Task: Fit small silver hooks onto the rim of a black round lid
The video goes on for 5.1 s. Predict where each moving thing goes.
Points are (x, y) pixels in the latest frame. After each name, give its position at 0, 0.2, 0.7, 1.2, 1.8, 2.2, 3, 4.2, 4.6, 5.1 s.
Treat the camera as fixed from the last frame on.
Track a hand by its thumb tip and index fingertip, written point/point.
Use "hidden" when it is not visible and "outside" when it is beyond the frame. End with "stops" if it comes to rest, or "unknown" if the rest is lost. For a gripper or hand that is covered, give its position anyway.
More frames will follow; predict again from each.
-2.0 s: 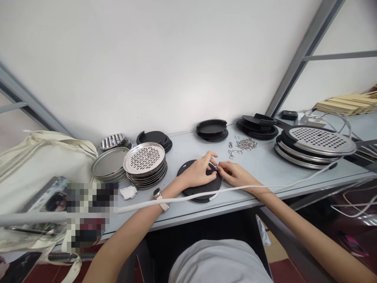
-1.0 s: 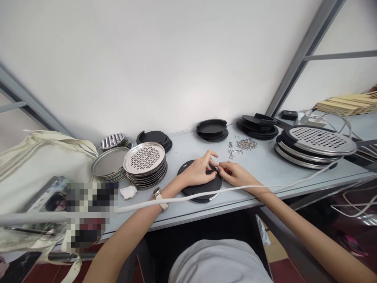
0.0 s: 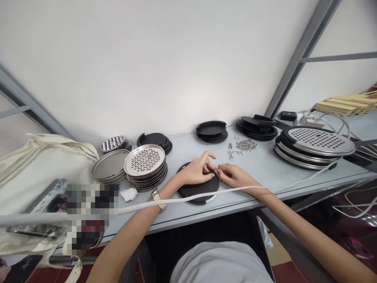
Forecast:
right hand: (217, 172)/(227, 179) (217, 171)/(223, 179) (218, 173)/(223, 180) (217, 171)/(218, 178) (217, 172)/(222, 180) (217, 173)/(222, 179) (219, 176)/(224, 181) (217, 175)/(222, 180) stops

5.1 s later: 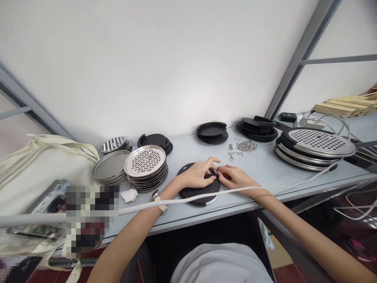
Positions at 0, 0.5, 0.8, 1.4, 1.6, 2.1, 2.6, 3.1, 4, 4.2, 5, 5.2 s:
left hand: (215, 179)/(222, 163) (215, 179)/(221, 163) (216, 179)/(222, 163) (215, 179)/(223, 164) (215, 178)/(223, 165) (215, 178)/(222, 165) (214, 177)/(219, 163) (213, 173)/(212, 167) (218, 178)/(216, 176) (218, 177)/(216, 175) (217, 177)/(220, 177) (217, 178)/(221, 176)

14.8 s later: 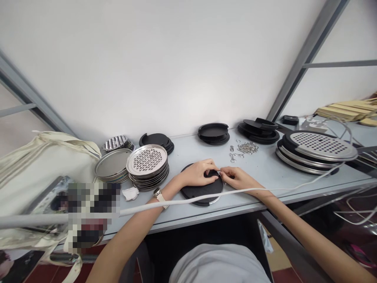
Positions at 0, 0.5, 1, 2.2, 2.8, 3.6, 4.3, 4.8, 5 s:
right hand: (219, 174)/(229, 181) (220, 172)/(230, 180) (219, 173)/(223, 181) (220, 175)/(230, 180) (218, 172)/(218, 179) (220, 174)/(228, 182) stops

